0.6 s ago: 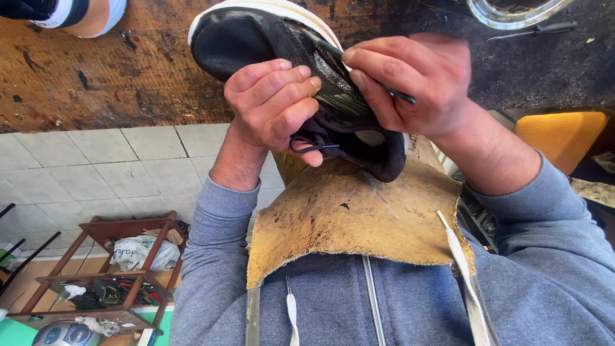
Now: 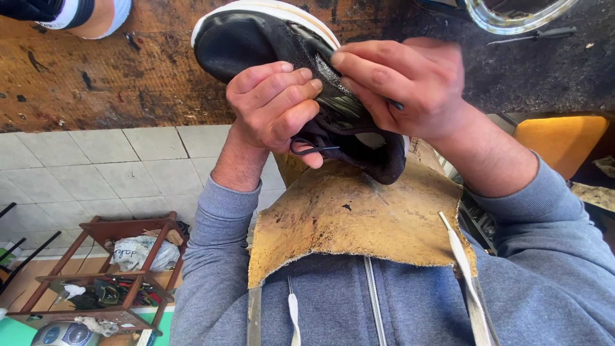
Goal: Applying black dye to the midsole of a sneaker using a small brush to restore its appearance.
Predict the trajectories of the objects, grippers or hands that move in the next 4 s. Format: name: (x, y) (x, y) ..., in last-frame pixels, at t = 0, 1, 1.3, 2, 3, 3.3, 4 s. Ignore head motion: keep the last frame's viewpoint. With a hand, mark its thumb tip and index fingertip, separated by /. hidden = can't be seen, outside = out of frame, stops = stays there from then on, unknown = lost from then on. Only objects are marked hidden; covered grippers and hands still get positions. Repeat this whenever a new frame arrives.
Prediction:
small dark-handled paintbrush: (350, 67) (356, 68) (352, 67) (345, 68) (350, 60) (397, 89) (353, 72)
right hand: (346, 72)/(337, 60) (354, 68)/(345, 56) (351, 67)/(342, 56) (344, 70)/(336, 57) (350, 62)/(339, 54) (398, 88)/(385, 80) (354, 77)/(340, 64)

